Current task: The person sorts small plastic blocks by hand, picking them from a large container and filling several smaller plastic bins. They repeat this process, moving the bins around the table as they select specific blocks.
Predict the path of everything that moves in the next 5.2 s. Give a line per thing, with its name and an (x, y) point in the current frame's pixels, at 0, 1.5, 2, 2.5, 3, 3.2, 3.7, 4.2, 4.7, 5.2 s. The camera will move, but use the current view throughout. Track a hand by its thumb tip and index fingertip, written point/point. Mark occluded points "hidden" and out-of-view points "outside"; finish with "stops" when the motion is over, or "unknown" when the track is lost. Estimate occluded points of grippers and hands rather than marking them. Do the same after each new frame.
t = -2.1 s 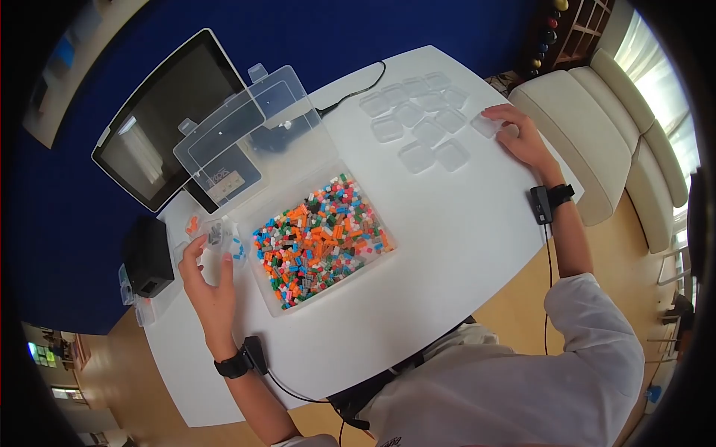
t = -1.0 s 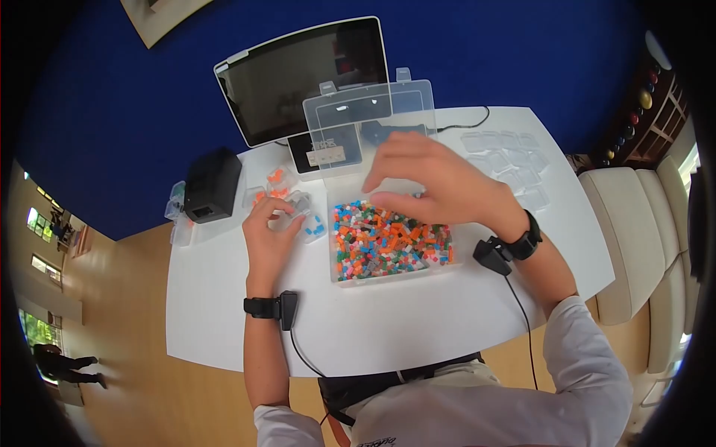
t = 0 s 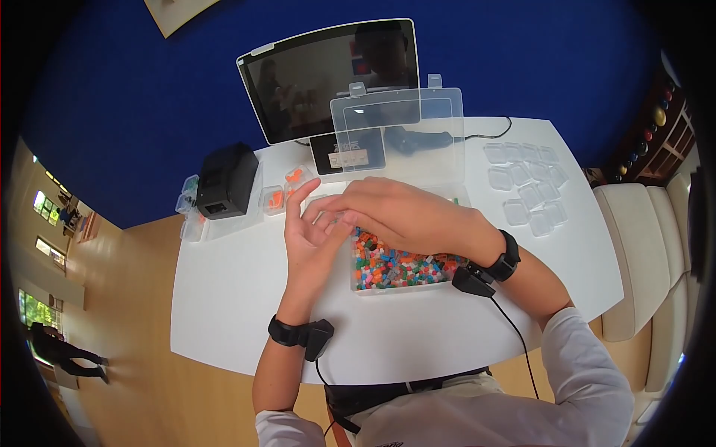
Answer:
small clear box for gray blocks: (333, 218) (383, 217) (381, 211) (417, 191) (583, 178) (581, 195) (575, 195) stops
small clear box for blue blocks: (337, 230) (337, 230) (337, 230) (337, 230) (333, 232) (336, 233) (328, 220) (398, 231) (404, 221) (390, 221)
left hand: (350, 219)/(317, 178) (375, 240)/(380, 207) (367, 227)/(351, 202) (334, 219)/(322, 209) (334, 249)/(326, 222) (336, 251)/(325, 231) (324, 238)/(317, 222) (387, 250)/(356, 196) (371, 248)/(380, 216) (380, 238)/(355, 204)
right hand: (349, 226)/(328, 211) (408, 185)/(392, 189) (393, 217)/(367, 199) (404, 205)/(399, 187) (576, 182)/(577, 167) (580, 200)/(581, 186) (572, 198)/(568, 179) (401, 251)/(382, 229) (418, 218)/(400, 209) (400, 239)/(389, 222)

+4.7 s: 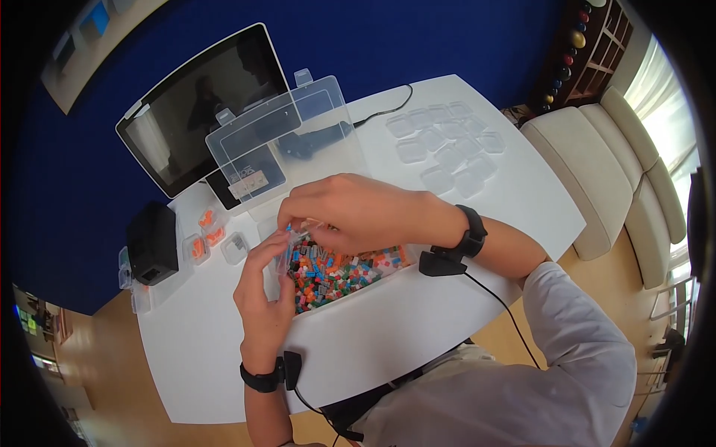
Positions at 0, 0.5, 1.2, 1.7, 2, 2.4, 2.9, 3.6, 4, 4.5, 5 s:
small clear box for blue blocks: (293, 246) (279, 252) (398, 96) (405, 120) (403, 125) stops
small clear box for gray blocks: (235, 248) (235, 248) (235, 248) (237, 257) (241, 256) (249, 249) (236, 260) (270, 263) (277, 274) (277, 275) (290, 262)
left hand: (287, 273)/(279, 242) (291, 261)/(253, 237) (252, 259)/(233, 241) (248, 276)/(238, 248) (239, 280)/(227, 250) (267, 271)/(247, 244) (256, 275)/(241, 257) (301, 275)/(256, 223) (306, 287)/(259, 236) (304, 287)/(254, 239) (304, 284)/(264, 231)
right hand: (317, 232)/(294, 229) (306, 259)/(288, 246) (397, 103)/(392, 90) (419, 123)/(404, 115) (403, 113)/(390, 109) (354, 151)/(344, 144) (336, 195)/(325, 190) (310, 273)/(284, 270) (318, 276)/(292, 277) (322, 278)/(284, 282) (333, 241)/(309, 246)

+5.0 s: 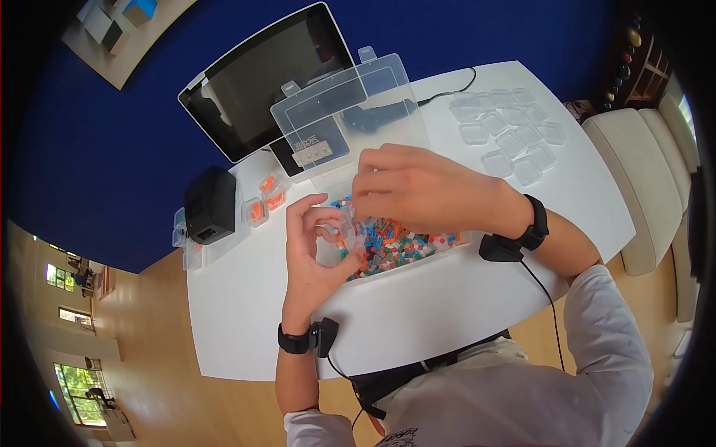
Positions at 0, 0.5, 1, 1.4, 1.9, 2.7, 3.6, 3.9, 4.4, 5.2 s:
small clear box for gray blocks: (348, 227) (339, 218) (420, 73) (490, 82) (487, 98) hidden (494, 99) stops
small clear box for orange blocks: (268, 184) (268, 184) (268, 184) (268, 184) (268, 184) (271, 189) (351, 222) (354, 226) (349, 223) (360, 219)
left hand: (359, 252)/(325, 196) (348, 237)/(313, 192) (303, 213)/(287, 195) (297, 221)/(284, 192) (302, 223)/(293, 200) (284, 197)/(273, 179) (358, 230)/(316, 202) (364, 237)/(330, 214) (370, 239)/(330, 216) (353, 236)/(339, 213)
right hand: (391, 211)/(368, 213) (377, 226)/(347, 218) (427, 87)/(422, 66) (492, 87)/(495, 75) (488, 107)/(482, 92) (474, 79)/(471, 74) (372, 239)/(355, 214) (377, 229)/(349, 218) (382, 231)/(350, 226) (384, 223)/(351, 209)

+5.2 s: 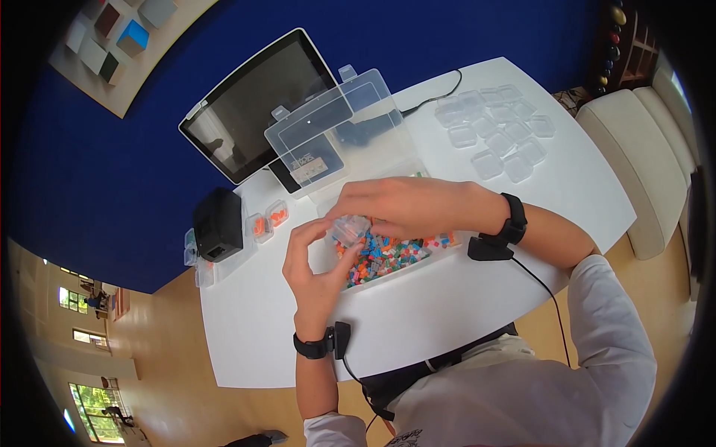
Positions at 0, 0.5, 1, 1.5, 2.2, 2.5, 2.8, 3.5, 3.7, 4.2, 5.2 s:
small clear box for orange blocks: (349, 229) (399, 110) (489, 81) (491, 87) (492, 90) stops
small clear box for orange blocks: (260, 227) (260, 227) (260, 227) (260, 227) (263, 237) (283, 229) (337, 230) (353, 234) (354, 232) (352, 215) (343, 219)
left hand: (349, 245)/(332, 225) (308, 233)/(294, 230) (302, 232)/(295, 230) (280, 232)/(274, 229) (270, 243)/(256, 234) (299, 234)/(268, 219) (352, 246)/(311, 222) (362, 247)/(359, 234) (358, 246)/(350, 229) (347, 246)/(342, 228) (327, 248)/(343, 226)
right hand: (375, 231)/(342, 221) (400, 123)/(381, 105) (499, 86)/(488, 73) (501, 91)/(485, 75) (428, 97)/(417, 87) (380, 189)/(361, 172) (347, 250)/(325, 208) (364, 239)/(328, 236) (369, 229)/(333, 224) (372, 218)/(340, 210) (366, 214)/(332, 205)

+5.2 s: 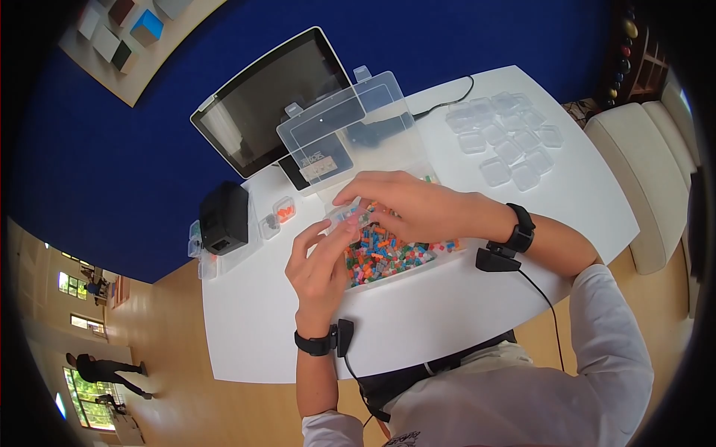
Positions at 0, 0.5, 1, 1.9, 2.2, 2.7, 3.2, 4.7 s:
small clear box for orange blocks: (351, 218) (353, 226) (424, 87) (529, 100) (521, 97) stops
small clear box for orange blocks: (284, 211) (284, 211) (284, 211) (284, 211) (284, 211) (295, 235) (302, 225) (348, 235)
left hand: (333, 246)/(351, 225) (351, 245)/(341, 225) (310, 237)/(297, 229) (294, 232)/(290, 224) (289, 232)/(273, 213) (301, 236)/(285, 214) (321, 225)/(284, 203) (362, 251)/(345, 235)
right hand: (375, 214)/(342, 204) (359, 251)/(334, 216) (428, 98)/(408, 72) (537, 103)/(521, 92) (530, 55)/(514, 47) (484, 60)/(466, 58) (422, 148)/(406, 138) (363, 261)/(343, 220)

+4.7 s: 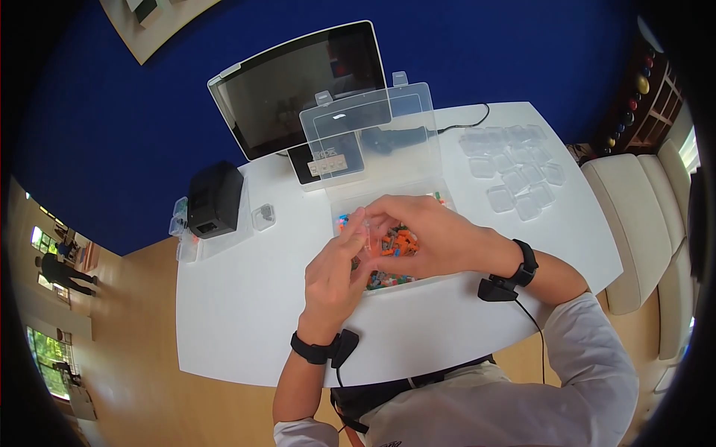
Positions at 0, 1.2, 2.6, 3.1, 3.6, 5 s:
small clear box for orange blocks: (367, 237) (371, 240) (377, 245) (365, 229) (373, 236) (455, 187)
left hand: (371, 256)/(361, 237) (373, 249)/(359, 237) (387, 252)/(366, 263) (356, 235)/(335, 213) (385, 253)/(350, 199) (353, 241)/(333, 209)
right hand: (377, 266)/(362, 220) (384, 262)/(374, 224) (389, 239)/(374, 212) (392, 221)/(371, 201) (383, 232)/(371, 209) (453, 205)/(467, 188)

